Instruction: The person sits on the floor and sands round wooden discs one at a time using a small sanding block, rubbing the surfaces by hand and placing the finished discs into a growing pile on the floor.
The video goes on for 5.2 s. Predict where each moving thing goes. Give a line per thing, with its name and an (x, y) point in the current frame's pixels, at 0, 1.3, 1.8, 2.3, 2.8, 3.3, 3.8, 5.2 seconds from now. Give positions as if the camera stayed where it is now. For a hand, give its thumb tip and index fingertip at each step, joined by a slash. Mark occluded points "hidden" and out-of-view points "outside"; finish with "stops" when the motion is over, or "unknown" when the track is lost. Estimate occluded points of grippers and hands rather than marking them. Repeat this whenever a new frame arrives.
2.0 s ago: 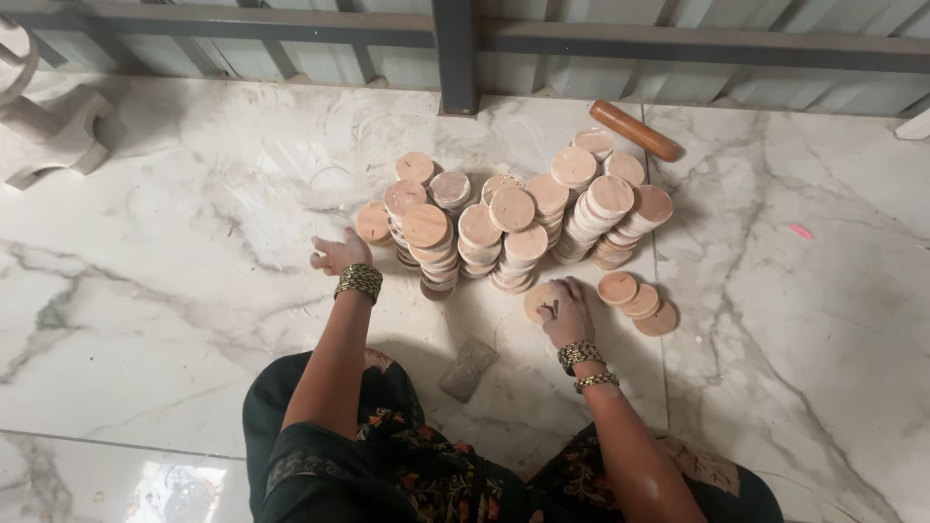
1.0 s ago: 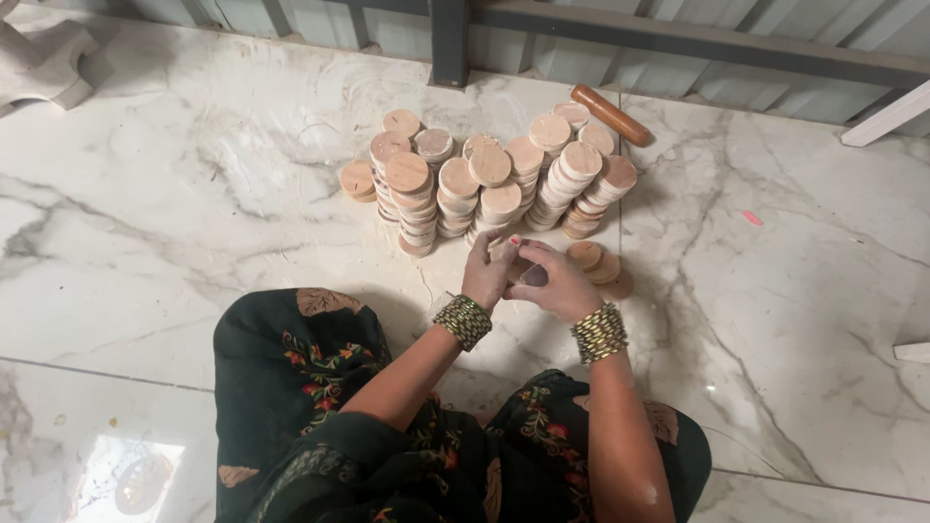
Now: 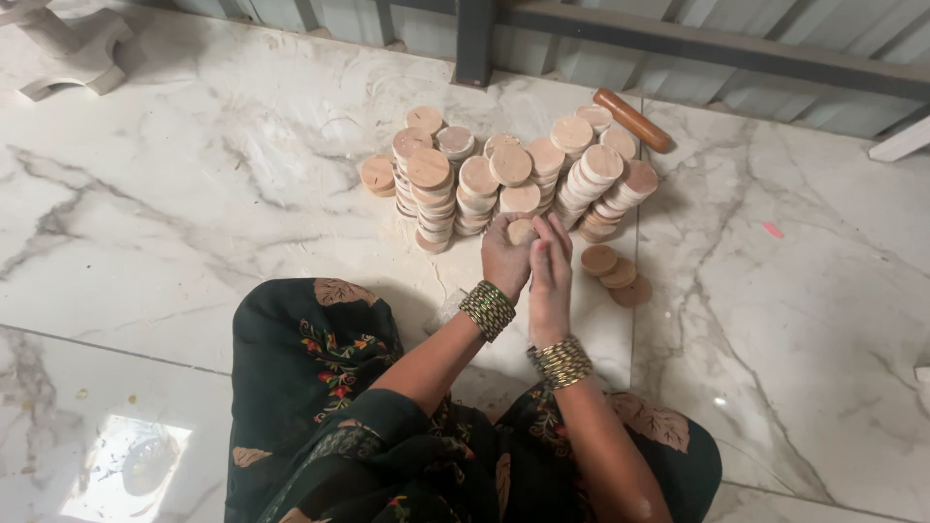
small grey sandpaper piece: hidden hidden (538, 273) (529, 285) (537, 280) (519, 277) (563, 266) hidden
pale yellowish wooden disc: (522, 231) (543, 276) (526, 243) (524, 232) (527, 236) (529, 241) (508, 250) (374, 169)
left hand: (536, 232)/(532, 221) (552, 264)/(548, 255) (530, 233)/(528, 224) (527, 221)/(524, 213) (526, 227)/(509, 216) (513, 225)/(519, 225) (491, 229)/(498, 222) (326, 178)/(282, 173)
right hand: (546, 244)/(540, 222) (558, 238)/(544, 228) (551, 245)/(546, 224) (550, 243)/(548, 224) (557, 238)/(550, 235) (540, 250)/(551, 225) (581, 240)/(560, 233) (609, 270)/(637, 275)

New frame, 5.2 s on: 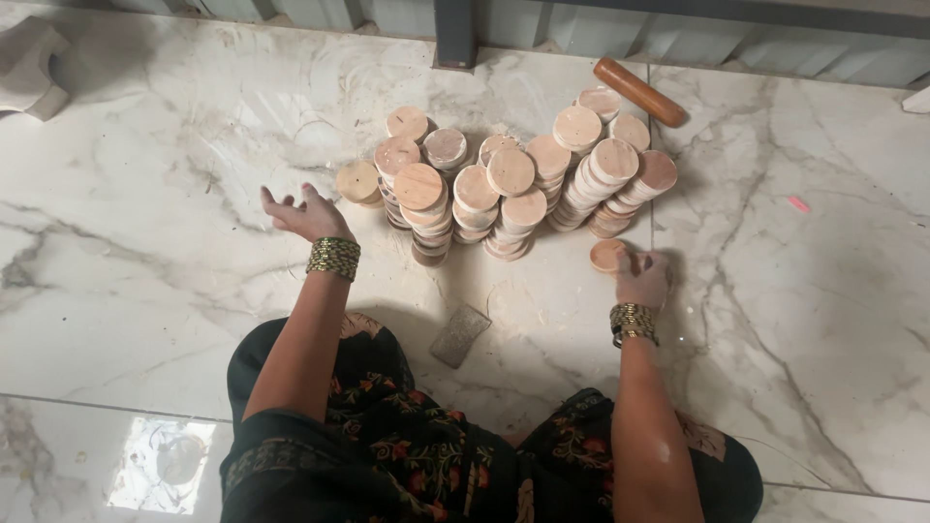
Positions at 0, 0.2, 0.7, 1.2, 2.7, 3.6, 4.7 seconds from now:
small grey sandpaper piece: hidden hidden hidden (573, 288) (546, 280) hidden hidden
tan wooden disc: (609, 256) (587, 255) (544, 274) (535, 271) (529, 247) (533, 265) (520, 250)
left hand: (307, 187)/(258, 186) (327, 173)/(275, 151) (561, 316)/(560, 294) (539, 272)/(513, 241) (526, 218)/(522, 212) (546, 255)/(540, 255) (531, 235)/(518, 222)
right hand: (619, 252)/(648, 255) (588, 262)/(614, 235) (541, 286)/(553, 252) (553, 264)/(547, 256) (566, 245)/(553, 223) (552, 234)/(537, 218) (562, 230)/(547, 202)

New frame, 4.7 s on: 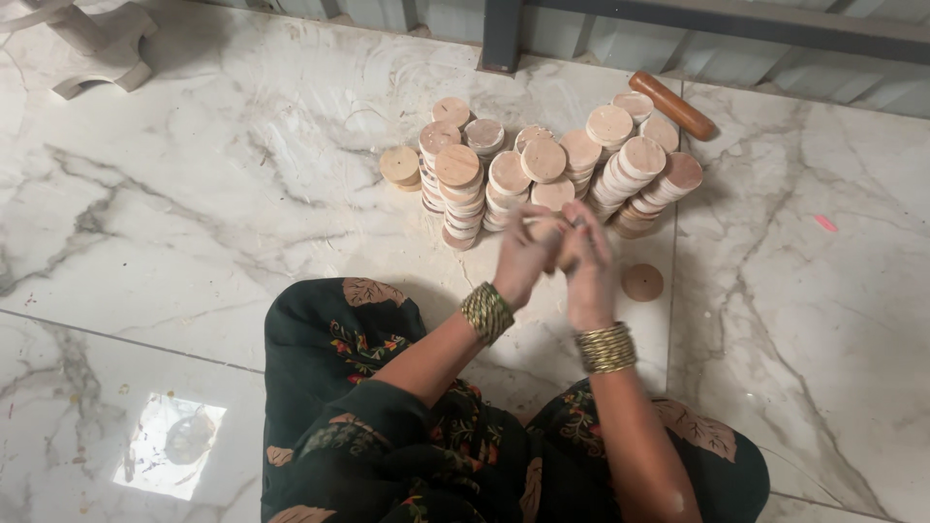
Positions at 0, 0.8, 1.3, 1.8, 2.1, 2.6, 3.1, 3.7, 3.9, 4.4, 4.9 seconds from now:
small grey sandpaper piece: hidden (613, 215) (616, 219) (603, 233) (595, 241) (583, 254) (579, 234) (574, 206) (569, 207) (581, 208) hidden
tan wooden disc: (546, 232) (415, 144) (397, 164) stops
tan wooden disc: hidden (588, 277) (588, 277) (588, 277) (587, 274) (560, 246) (553, 220) (553, 221) (560, 238) (573, 242) (572, 255)
left hand: (556, 230)/(545, 217) (400, 146)/(390, 138) (393, 171)/(379, 158) (381, 166)/(345, 172) (481, 186)/(433, 157) (568, 241)/(540, 209) (548, 195)/(554, 191) (545, 202)/(549, 200) (564, 233)/(568, 231) (572, 226)/(577, 220) (570, 226)/(571, 221)
right hand: (588, 222)/(574, 198) (632, 189)/(617, 172) (634, 194)/(621, 178) (594, 263)/(615, 244) (580, 290)/(589, 254) (568, 270)/(562, 218) (568, 215)/(578, 187) (586, 212)/(569, 186) (593, 203)/(575, 183) (601, 203)/(579, 188) (593, 209)/(562, 196)

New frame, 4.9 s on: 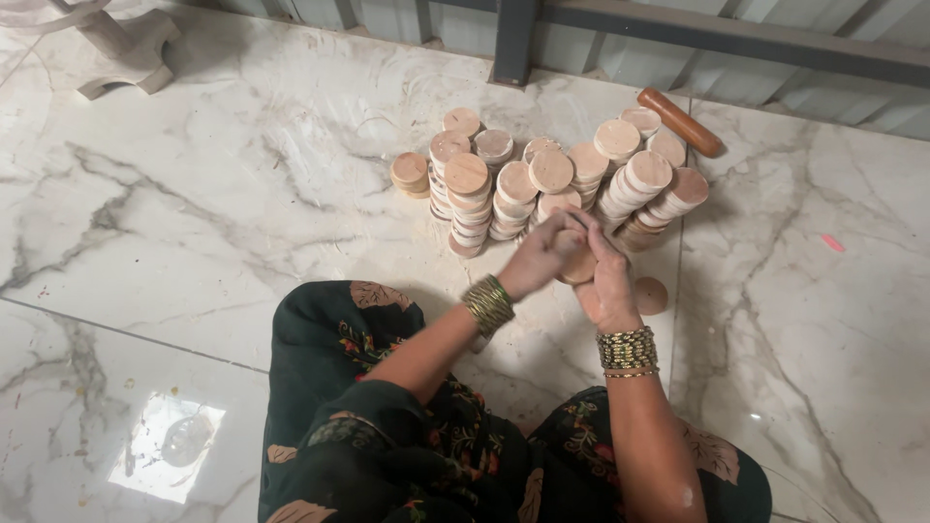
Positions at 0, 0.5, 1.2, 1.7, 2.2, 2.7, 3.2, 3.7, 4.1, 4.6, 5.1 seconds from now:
small grey sandpaper piece: hidden hidden (548, 241) (679, 266) (654, 262) (625, 258) (603, 229) (587, 227) (575, 227) (561, 226) (558, 232)
tan wooden disc: (577, 263) (555, 250) (531, 253) (396, 172) (407, 164) stops
brown wooden disc with center hole: (648, 296) (648, 296) (648, 296) (648, 296) (645, 293) (591, 256) (559, 248) (570, 266) (562, 238) (555, 250) (563, 264)
left hand: (576, 236)/(577, 232) (560, 247)/(553, 243) (528, 239)/(524, 234) (400, 181)/(381, 166) (383, 183)/(370, 173) (526, 242)/(524, 216) (554, 236)/(553, 228) (572, 253)/(569, 244) (559, 227)/(558, 224) (563, 238)/(559, 233) (565, 247)/(563, 244)
right hand: (599, 221)/(569, 207) (573, 222)/(553, 206) (567, 227)/(541, 214) (663, 254)/(670, 249) (625, 309)/(659, 291) (597, 275)/(607, 236) (608, 217)/(598, 188) (594, 215)/(570, 201) (578, 223)/(566, 200) (588, 220)/(554, 204) (582, 218)/(548, 208)

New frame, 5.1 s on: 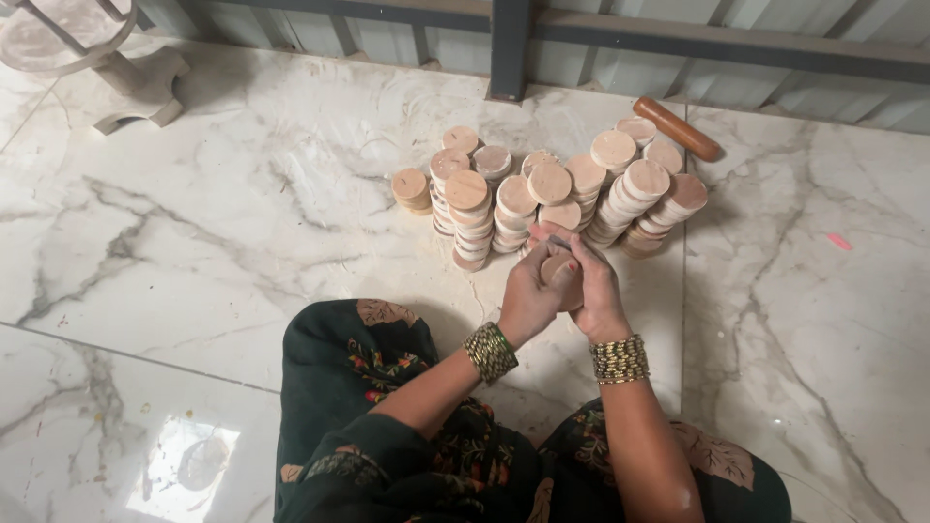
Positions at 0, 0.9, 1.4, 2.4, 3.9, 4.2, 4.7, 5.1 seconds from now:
small grey sandpaper piece: (559, 243) hidden hidden hidden (612, 259) (603, 264) (596, 266) (591, 265)
brown wooden disc with center hole: (561, 276) (530, 238) (528, 240) (529, 241) (388, 205) (407, 184) (403, 174) (403, 174)
left hand: (567, 257)/(565, 254) (525, 220)/(519, 220) (527, 220)/(525, 224) (523, 221)/(524, 223) (384, 212)/(367, 197) (401, 193)/(390, 185) (482, 175)/(458, 138) (563, 221)/(564, 167)
right hand: (583, 228)/(549, 219) (545, 249)/(547, 222) (553, 248)/(546, 219) (552, 247)/(546, 215) (646, 234)/(612, 220) (635, 239)/(603, 226) (622, 240)/(597, 228) (624, 243)/(594, 227)

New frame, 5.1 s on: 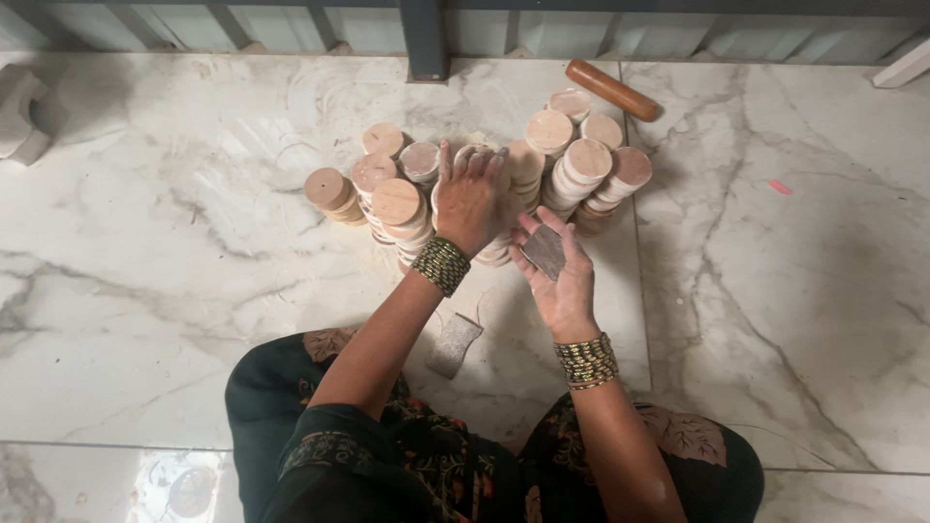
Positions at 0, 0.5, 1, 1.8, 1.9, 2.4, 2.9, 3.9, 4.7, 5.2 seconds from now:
small grey sandpaper piece: (543, 251) (546, 252) (520, 248) (514, 241) (513, 240) (509, 236) (520, 239) (540, 246) (542, 252) (549, 244)
light cream wooden disc: (481, 171) (476, 171) (506, 268) (465, 239) (486, 256) (500, 260) (493, 252) (326, 190) (344, 189) (341, 183)
left hand: (510, 206)/(501, 150) (504, 198)/(496, 149) (521, 260)/(510, 252) (469, 218)/(474, 217) (494, 244)/(493, 241) (506, 244)/(505, 240) (498, 239)/(501, 240) (311, 200)/(294, 187) (312, 163)/(323, 159) (292, 155)/(275, 175)
right hand: (574, 224)/(541, 210) (577, 225)/(542, 211) (541, 222)/(511, 210) (481, 245)/(477, 211) (503, 227)/(487, 200) (529, 225)/(500, 205) (519, 234)/(491, 223) (561, 220)/(534, 204) (563, 227)/(539, 213) (573, 217)/(545, 203)

